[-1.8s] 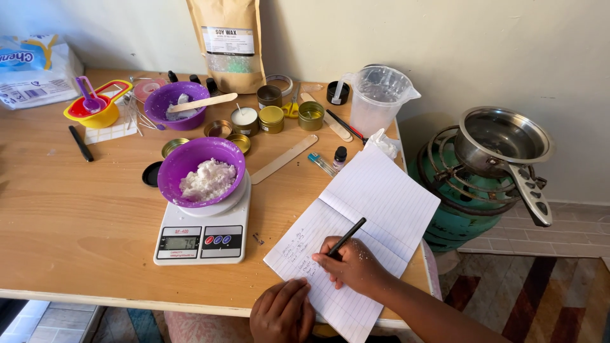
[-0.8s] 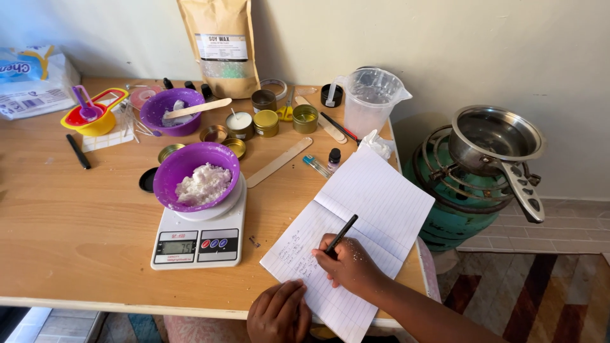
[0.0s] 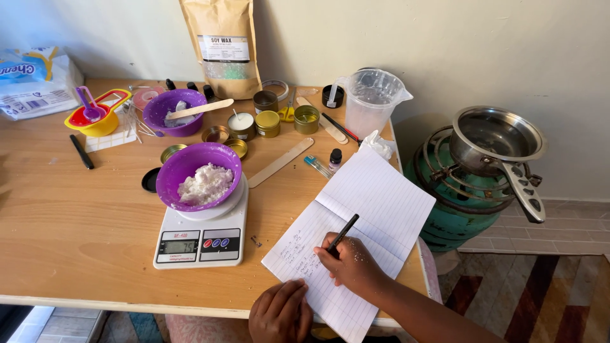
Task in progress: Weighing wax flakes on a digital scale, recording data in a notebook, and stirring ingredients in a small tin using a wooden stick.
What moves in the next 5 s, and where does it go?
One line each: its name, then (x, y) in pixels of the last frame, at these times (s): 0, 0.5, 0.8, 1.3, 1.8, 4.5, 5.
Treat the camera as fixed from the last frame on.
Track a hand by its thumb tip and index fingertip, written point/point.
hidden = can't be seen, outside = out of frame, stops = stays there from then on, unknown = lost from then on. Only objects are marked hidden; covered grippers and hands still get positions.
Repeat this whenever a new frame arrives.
red exercise book: (349, 240) (349, 240) (349, 240) (349, 240) (347, 242) hidden (67, 227)
black pen: (341, 234) (343, 234) (346, 231) (348, 231) (350, 216) hidden hidden
left hand: (300, 297)/(306, 287) (300, 295)/(305, 288) (300, 297)/(306, 288) (302, 297)/(306, 288) (330, 325)/(331, 307) unknown
right hand: (316, 248)/(327, 260) (317, 247)/(327, 259) (318, 245)/(328, 258) (319, 243)/(328, 256) (324, 236)/(339, 251) (341, 266)/(329, 272) (319, 280)/(315, 271)

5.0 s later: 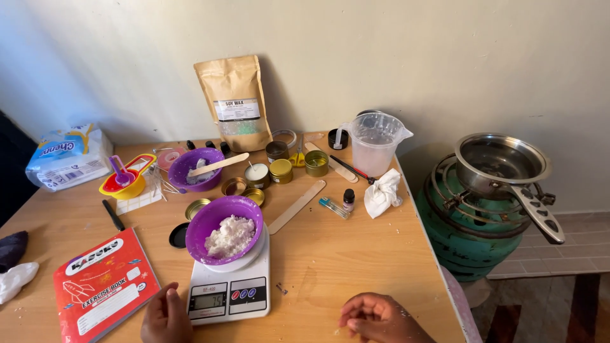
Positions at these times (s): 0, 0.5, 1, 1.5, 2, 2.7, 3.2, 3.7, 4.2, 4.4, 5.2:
small gold tin of white wax: (281, 174) (281, 174) (281, 174) (277, 174) hidden hidden hidden (312, 277) (334, 262) (335, 262) (341, 268)
gold tin lid: (280, 167) (280, 167) (280, 167) (275, 168) hidden hidden hidden (313, 272) (337, 259) (341, 258) (355, 242)
left hand: (167, 291)/(172, 283) (199, 291)/(182, 277) (186, 290)/(175, 279) (170, 295)/(166, 286) (169, 296)/(168, 287) (169, 297)/(172, 289) (169, 298)/(174, 290) (319, 311)/(293, 278) (347, 277)/(318, 231) (347, 281)/(326, 237) (312, 233)/(308, 221)
right hand: (349, 321)/(343, 312) (275, 309)/(281, 275) (275, 264)/(285, 233) (274, 180)/(277, 154) (258, 180)/(256, 167) (269, 174)/(265, 166) (275, 181)/(269, 164) (309, 282)/(301, 263) (326, 272)/(334, 253) (330, 269)/(333, 250) (362, 232)/(355, 228)

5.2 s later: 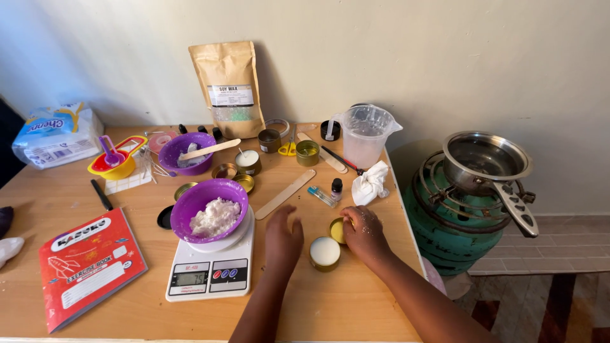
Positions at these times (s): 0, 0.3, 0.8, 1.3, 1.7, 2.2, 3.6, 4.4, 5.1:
small gold tin of white wax: (325, 253) (325, 253) (325, 253) (325, 251) (329, 251) (330, 256) (331, 259) (336, 258) (336, 263)
wide wooden stick: (286, 193) (294, 189) (323, 222) (371, 198) (336, 213) (336, 209) (331, 210) (353, 218) (344, 212)
left hand: (298, 220)/(295, 208) (285, 208)/(277, 202) (327, 221)/(317, 219) (329, 273)/(322, 236) (341, 273)/(330, 235) (341, 274)/(328, 240) (343, 273)/(331, 243) (338, 276)/(337, 238) (343, 282)/(337, 242)
right hand: (347, 221)/(341, 217) (345, 221)/(341, 216) (331, 223)/(326, 198) (367, 196)/(352, 191) (342, 201)/(333, 210) (334, 204)/(324, 207) (325, 191)/(330, 218) (352, 203)/(349, 224) (338, 194)/(344, 219)

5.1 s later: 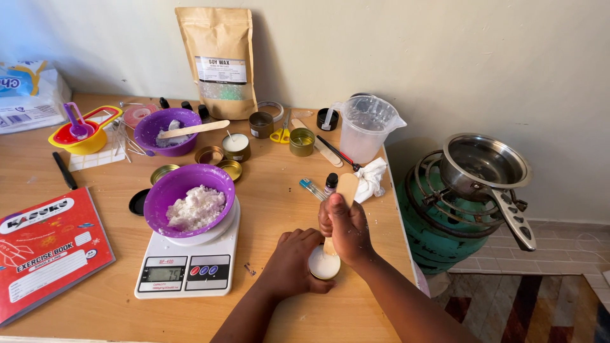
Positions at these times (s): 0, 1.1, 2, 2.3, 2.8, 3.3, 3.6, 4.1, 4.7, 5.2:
small gold tin of white wax: (324, 264) (325, 264) (324, 252) (321, 252) (321, 252) (323, 251) (323, 251) (316, 253) stops
wide wooden stick: (339, 214) (343, 203) (359, 222) (367, 218) (372, 237) (359, 239) (360, 239) (333, 244) stops
wax-tipped wooden stick: (194, 129) (194, 129) (194, 129) (194, 129) (194, 129) (194, 129) (194, 129) (194, 129) (194, 129) (186, 114)
left hand: (331, 287)/(328, 244) (333, 287)/(326, 252) (345, 269)/(319, 238) (343, 271)/(313, 233) (343, 271)/(313, 232) (344, 271)/(315, 231) (346, 272)/(314, 231) (260, 271)/(248, 250) (98, 124)/(113, 141) (138, 131)/(129, 124)
right hand: (336, 196)/(339, 222) (343, 174)/(343, 200) (370, 203)/(357, 207) (378, 201)/(360, 206) (383, 224)/(369, 228) (365, 231)/(359, 233) (365, 233)/(362, 235) (368, 273)/(373, 276) (195, 139)/(200, 139) (176, 130)/(187, 131)

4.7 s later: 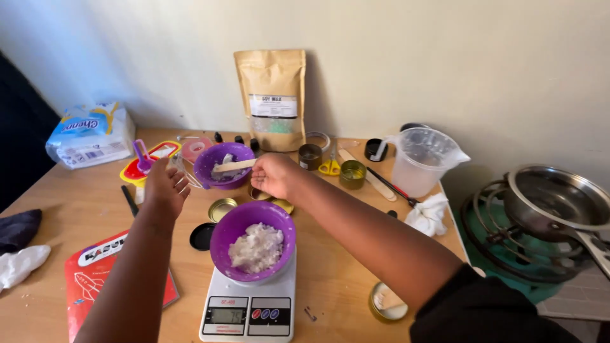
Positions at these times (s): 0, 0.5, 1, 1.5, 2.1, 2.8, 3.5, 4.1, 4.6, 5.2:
small gold tin of white wax: (388, 302) (388, 302) (388, 302) (388, 302) (392, 291) (398, 300) (398, 303) stops
wide wooden stick: (391, 298) (391, 298) (391, 298) (391, 298) (391, 298) (434, 272) (464, 281) (447, 275) (438, 257) (461, 263)
purple bowl with wax scraps: (225, 166) (218, 152) (259, 144) (349, 228) (351, 238) stops
wax-tipped wooden stick: (240, 165) (241, 142) (287, 128) (363, 210) (366, 221) stops
left hand: (167, 157)/(176, 170) (197, 160)/(187, 153) (243, 168)/(224, 143) (349, 247)/(315, 233) (392, 315)/(352, 278) (407, 318)/(380, 280) (412, 321)/(384, 283) (413, 328)/(392, 283) (413, 327)/(389, 283) (416, 330)/(388, 286)
right hand: (252, 168)/(255, 167) (233, 159)/(240, 158) (302, 145)/(293, 142) (387, 223)/(380, 226) (462, 300)/(446, 293) (437, 258)/(432, 256) (445, 248)/(439, 277) (434, 240)/(428, 268) (421, 217)/(429, 249) (459, 219)/(453, 245)

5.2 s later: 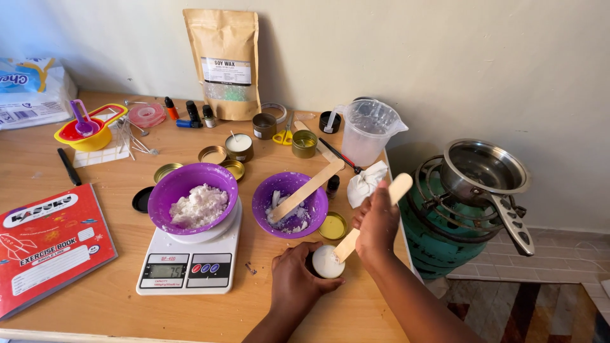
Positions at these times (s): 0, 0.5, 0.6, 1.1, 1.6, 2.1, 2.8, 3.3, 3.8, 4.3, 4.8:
wide wooden stick: (373, 218) (370, 226) (367, 225) (363, 222) (368, 220) (378, 234) (353, 219) (345, 240) (379, 230) (357, 229) (377, 233)
right hand: (381, 185)/(375, 207) (375, 191)/(369, 219) (371, 188)/(367, 218) (366, 185)/(360, 215) (375, 187)/(369, 212) (392, 198)/(380, 226) (354, 185)/(356, 214) (339, 231)/(345, 249) (388, 199)/(376, 226) (353, 205)/(351, 235) (384, 205)/(372, 230)

